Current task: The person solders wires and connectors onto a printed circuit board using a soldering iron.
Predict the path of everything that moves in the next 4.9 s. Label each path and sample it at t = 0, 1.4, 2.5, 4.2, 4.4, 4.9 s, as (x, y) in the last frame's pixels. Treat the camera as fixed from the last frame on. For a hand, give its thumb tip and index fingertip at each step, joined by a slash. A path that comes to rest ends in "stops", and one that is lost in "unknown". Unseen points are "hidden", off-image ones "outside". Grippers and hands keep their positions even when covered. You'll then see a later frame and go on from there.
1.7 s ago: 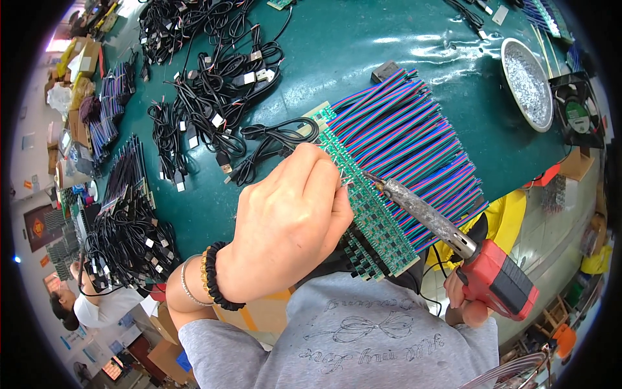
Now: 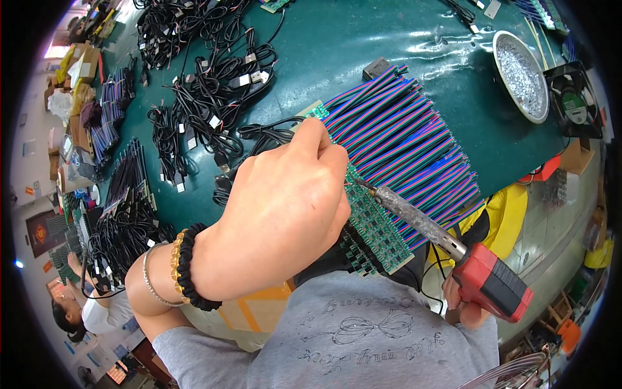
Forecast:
red soldering gun: (474, 265) (498, 235) (486, 260) (480, 269) (482, 271) (474, 272)
black USB cable: (229, 187) (274, 196) hidden hidden hidden hidden
black USB cable: hidden (235, 125) (222, 159) (226, 143) (228, 139) (231, 139)
left hand: (328, 188)/(321, 182) (213, 118)/(226, 104) (331, 196)/(332, 189) (330, 191)/(334, 183) (331, 191)/(335, 185) (330, 193)/(334, 188)
right hand: (450, 318)/(458, 309) (490, 295)/(475, 233) (456, 312)/(462, 296) (455, 317)/(464, 313) (456, 319)/(465, 313) (457, 328)/(456, 302)

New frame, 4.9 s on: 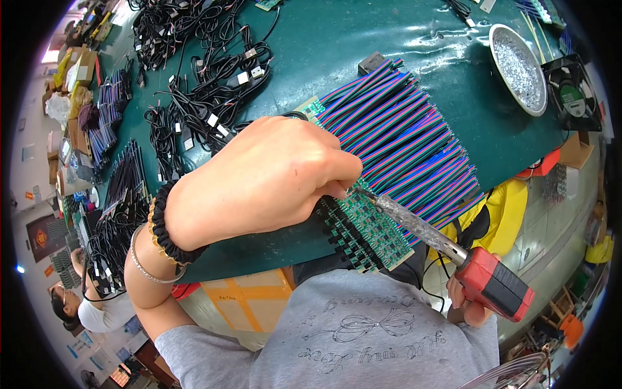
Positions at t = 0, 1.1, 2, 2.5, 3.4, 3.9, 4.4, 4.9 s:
red soldering gun: (475, 267) (474, 268) (501, 254) (501, 238) (511, 218) (440, 194) (415, 196) (445, 197)
black USB cable: (227, 137) (232, 133) (261, 183) stops
black USB cable: hidden hidden hidden hidden (273, 209) (296, 227) (280, 223) (284, 234)
left hand: (327, 189)/(332, 184) (327, 189)/(331, 184) (319, 197)/(333, 191) (244, 84)/(240, 74) (263, 169)/(257, 160) (370, 272)/(385, 256) (359, 271)/(377, 256) (358, 282)/(382, 270)
right hand: (458, 324)/(458, 298) (453, 322)/(455, 292) (495, 315)/(472, 250) (494, 300)/(473, 236) (468, 273)/(481, 218) (392, 271)/(400, 245) (389, 266)/(411, 225) (396, 269)/(401, 239)

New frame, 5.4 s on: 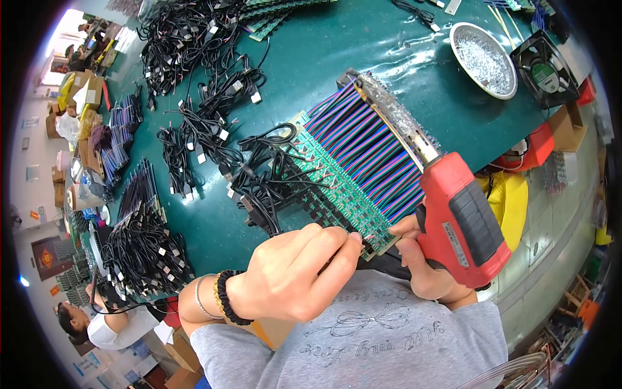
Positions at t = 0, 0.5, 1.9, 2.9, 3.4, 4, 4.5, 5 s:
red soldering gun: (443, 175) (490, 213) (486, 262) (485, 266) (469, 266) (480, 256) (501, 224) (509, 221)
green circuit board panel with ribbon wires: (363, 163) (363, 163) (363, 163) (363, 163) (363, 163) (363, 163) (363, 163) (360, 185)
black USB cable: (266, 216) (242, 164) (274, 160) (330, 181) (328, 185) (326, 188) (290, 176) (281, 243)
black USB cable: hidden hidden hidden (256, 222) (264, 230) (265, 233) (286, 228) (278, 237)
left hand: (337, 262)/(351, 237) (320, 197)/(321, 189) (327, 197)/(327, 192) (334, 192)/(332, 183) (331, 193)/(331, 185) (330, 194)/(328, 186) (283, 246)/(304, 229) (308, 268)/(316, 261)
right hand: (401, 245)/(406, 200) (456, 288)/(453, 216) (467, 311)/(474, 304) (473, 314)/(466, 296) (467, 318)/(457, 279) (467, 309)/(465, 295) (506, 283)/(467, 228) (498, 285)/(473, 222)

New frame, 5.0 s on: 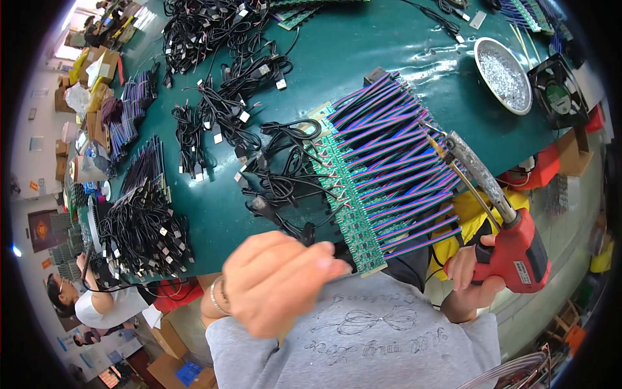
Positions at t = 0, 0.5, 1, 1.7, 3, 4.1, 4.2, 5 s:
red soldering gun: (515, 230) (473, 220) (481, 174) (484, 174) (425, 127) (493, 140) (496, 137) (455, 182)
green circuit board panel with ribbon wires: (379, 179) (382, 174) (382, 162) stops
black USB cable: (296, 230) (308, 220) (331, 208) (307, 193) (359, 222) (358, 232) (360, 232) (350, 235)
black USB cable: (293, 223) (285, 234) (323, 230) (289, 185) (378, 214) (379, 232) (380, 232) (372, 248)
left hand: (320, 258)/(331, 251) (287, 246)/(253, 247) (331, 255)/(296, 215) (325, 205)/(306, 160) (347, 239)/(356, 185) (338, 232)/(333, 223) (343, 235)/(343, 228) (327, 245)/(351, 213)
right hand: (500, 291)/(480, 228) (419, 240)/(421, 228) (424, 214)/(427, 204) (438, 212)/(437, 203) (379, 217)/(391, 186) (414, 219)/(446, 159) (417, 216)/(451, 158) (392, 253)/(417, 192)

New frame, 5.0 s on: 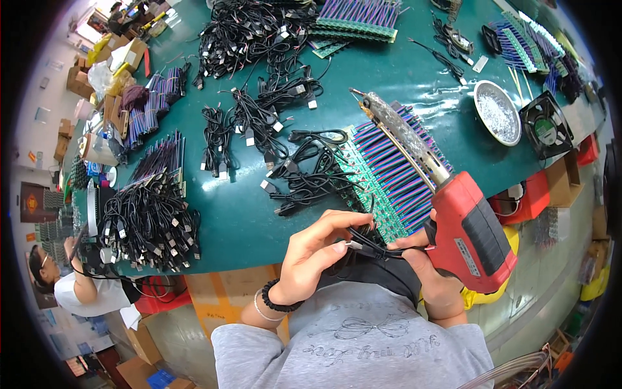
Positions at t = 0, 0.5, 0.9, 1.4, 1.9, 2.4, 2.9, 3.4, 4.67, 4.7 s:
red soldering gun: (454, 195) (426, 211) (440, 209) (468, 191) (471, 193) (455, 203) (422, 219) (449, 208) stops
black USB cable: (364, 238) (361, 236) (360, 230) (354, 237) (366, 232) (350, 236) stops
black USB cable: (383, 251) (375, 266) (374, 263) (377, 254) (375, 262) (362, 270) (362, 281) (384, 272) (370, 279) (370, 279)
left hand: (343, 246)/(366, 219) (358, 234)/(359, 205) (355, 241)/(356, 198) (351, 266)/(329, 223) (362, 283)/(351, 238) (345, 278)/(329, 265) (368, 291)/(360, 253) (377, 284)/(380, 267) (388, 270)/(384, 258) (388, 270)/(384, 258)
right hand: (399, 258)/(422, 204) (384, 272)/(382, 259) (392, 264)/(406, 233) (406, 249)/(429, 206) (404, 253)/(434, 206) (396, 259)/(417, 217) (377, 277)/(389, 233) (395, 268)/(415, 221) (396, 264)/(396, 261) (395, 265)/(396, 262)

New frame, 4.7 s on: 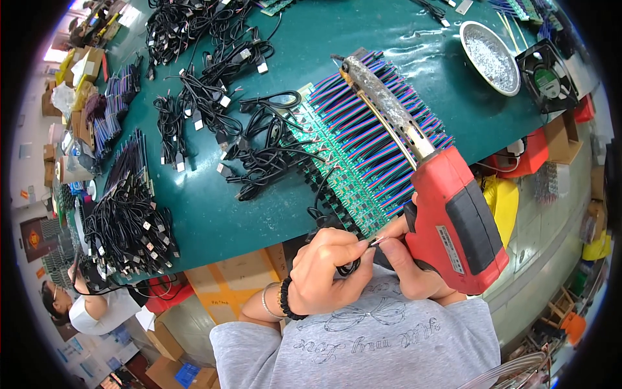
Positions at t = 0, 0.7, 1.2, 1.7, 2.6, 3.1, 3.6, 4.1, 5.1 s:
red soldering gun: (438, 172) (514, 242) (477, 255) (474, 259) (476, 262) (478, 265) (479, 243) (491, 208) (484, 205)
black USB cable: (350, 265) (319, 206) (328, 208) (328, 206) (325, 206) (328, 206) (327, 203) (330, 230) (330, 230)
black USB cable: hidden hidden hidden hidden hidden hidden hidden (222, 100) (137, 105)
left hand: (372, 250)/(363, 240) (335, 190)/(328, 183) (335, 191)/(329, 186) (333, 189)/(327, 183) (335, 188)/(329, 184) (336, 189)/(330, 184) (334, 189)/(329, 183) (223, 105)/(218, 94) (102, 111)/(106, 102)
right hand: (378, 246)/(379, 242) (468, 312)/(462, 239) (466, 310)/(468, 292) (458, 305)/(457, 289) (457, 312)/(466, 299) (458, 311)/(462, 300) (487, 312)/(451, 245) (492, 264)/(459, 213) (485, 267)/(453, 210)

